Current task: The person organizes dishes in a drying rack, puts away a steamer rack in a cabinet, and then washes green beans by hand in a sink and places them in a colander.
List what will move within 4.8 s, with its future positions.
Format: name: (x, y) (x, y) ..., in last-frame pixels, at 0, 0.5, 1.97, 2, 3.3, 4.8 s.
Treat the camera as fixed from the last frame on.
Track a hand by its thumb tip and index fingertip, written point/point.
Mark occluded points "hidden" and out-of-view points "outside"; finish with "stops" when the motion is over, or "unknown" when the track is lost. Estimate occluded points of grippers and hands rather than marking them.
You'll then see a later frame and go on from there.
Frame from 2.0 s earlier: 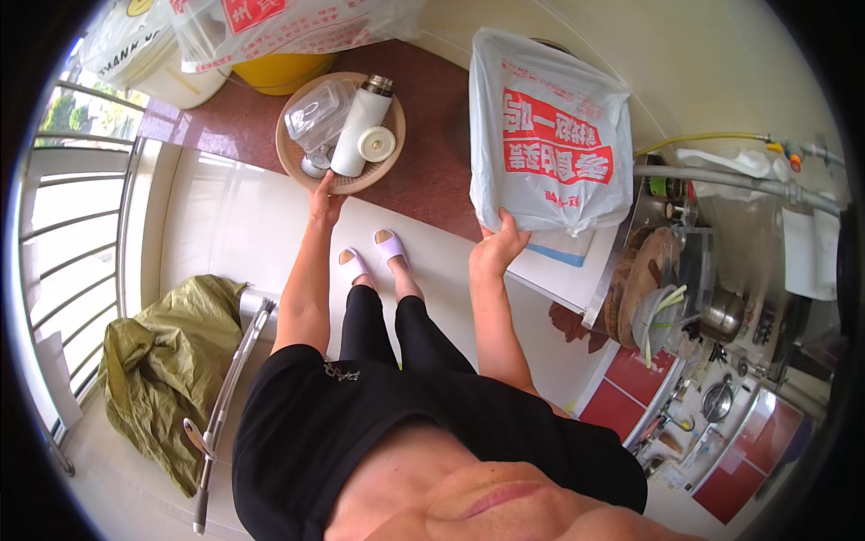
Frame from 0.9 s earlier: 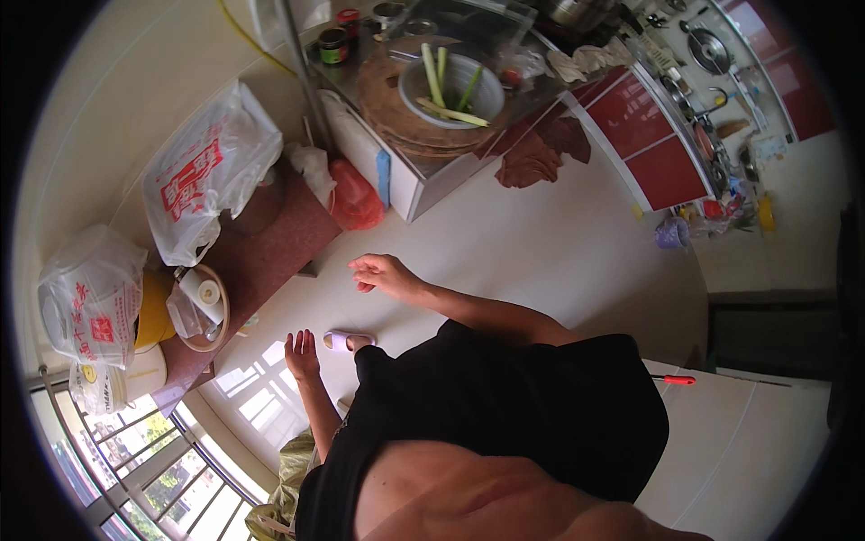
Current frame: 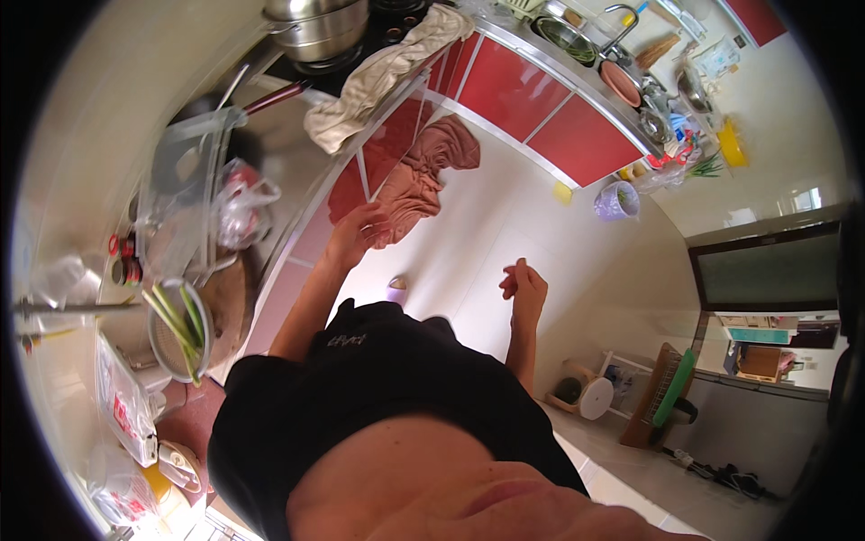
shallow steel plate: hidden hidden (537, 17) (537, 17) (537, 17) (502, 7)
left hand: (369, 211)/(378, 205) (491, 96)/(495, 97) outside outside outside outside
right hand: (521, 260)/(505, 270) (583, 185)/(582, 186) outside outside outside (517, 9)/(510, 2)

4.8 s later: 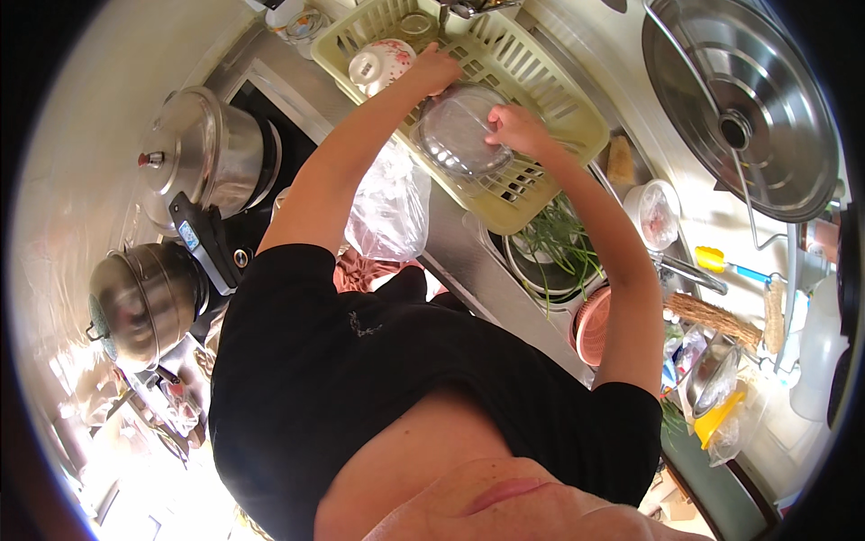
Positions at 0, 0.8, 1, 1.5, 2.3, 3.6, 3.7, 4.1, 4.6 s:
shallow steel plate: (464, 130) (469, 125) (476, 117) (402, 47) outside (368, 9) (375, 10) (390, 12) (379, 21)
small blue object: hidden (451, 94) (444, 79) (341, 39) (321, 31) hidden hidden (324, 31) (303, 55)
left hand: (437, 85)/(449, 81) (460, 89)/(459, 89) (462, 79)/(464, 76) (365, 17)/(369, 16) (327, 7)/(333, 5) (335, 11)/(330, 9) (342, 16)/(337, 11) (342, 28)/(322, 10) (319, 37)/(315, 30)
right hand: (494, 142)/(492, 109) (496, 124)/(504, 112) (503, 117)/(518, 88) (477, 52)/(476, 33) (429, 15)/outside outside (423, 5)/outside (483, 101)/(484, 73) (507, 123)/(502, 80)

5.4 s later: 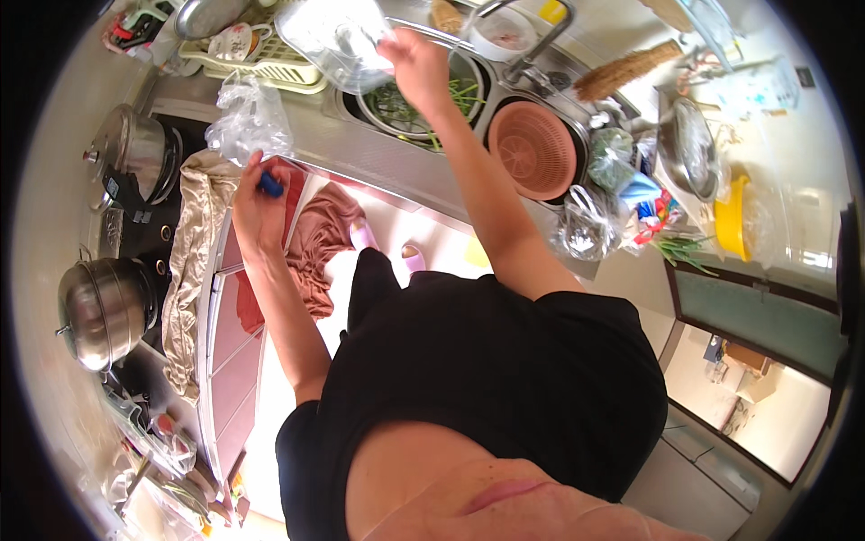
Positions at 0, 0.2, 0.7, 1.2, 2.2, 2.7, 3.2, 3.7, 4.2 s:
clear rectangular plastic lid: (335, 38) (413, 127) (325, 390) (341, 292) (290, 457) outside outside (221, 540) (214, 517)
small blue object: (270, 184) (293, 234) (340, 390) (356, 330) (331, 431) (318, 530) outside outside outside
left hand: (256, 169)/(261, 154) (280, 226)/(280, 204) (331, 368)/(337, 358) (337, 307)/(342, 300) (300, 427)/(303, 421) (300, 534)/(298, 528) outside outside outside
right hand: (381, 46)/(381, 43) (434, 109)/(436, 100) (368, 342)/(361, 333) (516, 121)/(517, 110) (317, 247)/(303, 233) (278, 522)/(277, 520) (220, 533)/(220, 530) (212, 531)/(212, 530) (212, 515)/(210, 512)

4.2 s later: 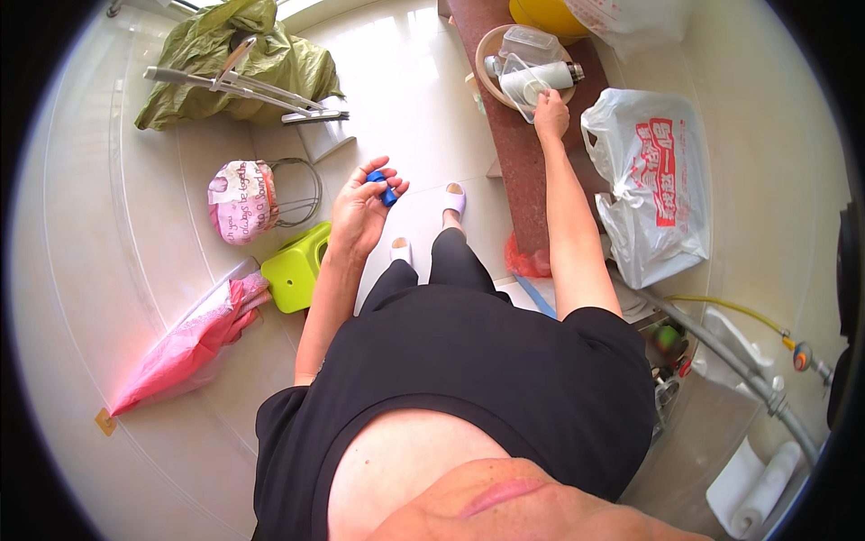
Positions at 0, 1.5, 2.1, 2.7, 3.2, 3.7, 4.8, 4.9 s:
left hand: (385, 184)/(385, 159) (394, 146)/(398, 144) (453, 195)/(464, 192) (481, 487)/(483, 485) (483, 526)/(484, 525) outside (555, 498)/(557, 498) (555, 500)/(558, 500)
right hand: (540, 97)/(543, 95) (546, 108)/(560, 108) (461, 292)/(468, 282) (415, 487)/(420, 485) (420, 517)/(422, 513) (429, 537)/(431, 534) (483, 536)/(485, 533) (485, 536)/(488, 533)

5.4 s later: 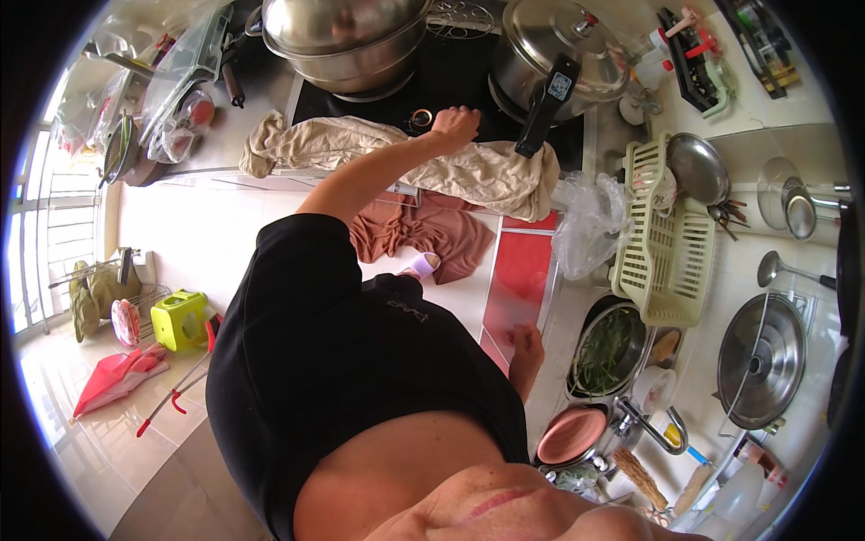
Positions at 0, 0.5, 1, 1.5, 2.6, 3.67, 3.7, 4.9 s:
round wire steamer rack: (462, 18) (462, 18) (462, 18) outside (342, 139) (151, 239) (153, 239) (185, 215)
red cabinet door: (267, 179) (267, 179) (267, 179) (267, 179) (267, 179) (266, 178) (264, 177) (260, 216)
left hand: (476, 135)/(469, 120) (405, 178)/(406, 167) (309, 228)/(311, 222) (282, 197)/(286, 192) (253, 225)/(257, 221) (177, 247)/(181, 247) (178, 247)/(183, 247) (223, 208)/(228, 207)
right hand: (520, 330)/(523, 321) (482, 267)/(480, 256) (467, 61)/(466, 59) (473, 28)/(479, 29) (423, 165)/(430, 161) (213, 171)/(216, 161) (212, 171)/(215, 161) (228, 245)/(232, 240)

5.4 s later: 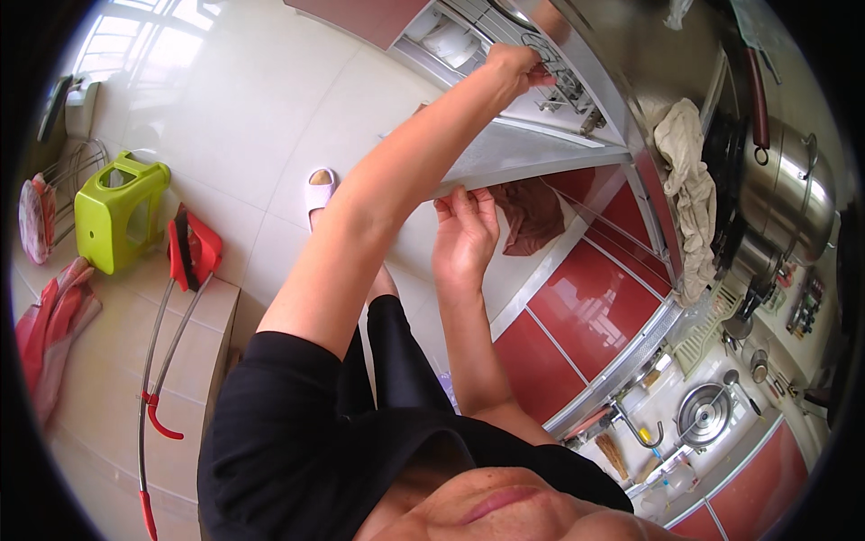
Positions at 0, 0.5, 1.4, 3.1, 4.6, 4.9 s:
round wire steamer rack: (557, 68) (551, 70) (542, 79) hidden hidden hidden
red cabinet door: (520, 156) (517, 152) (522, 137) (526, 95) hidden hidden
left hand: (544, 56)/(542, 59) (542, 56)/(541, 42) (507, 59)/(513, 57) (403, 183)/(411, 173) (634, 372)/(631, 367) (642, 374)/(645, 376)
right hand: (462, 189)/(468, 177) (465, 186)/(465, 175) (458, 181)/(462, 174) (493, 205)/(493, 186) (604, 386)/(601, 388) (624, 392)/(624, 391)

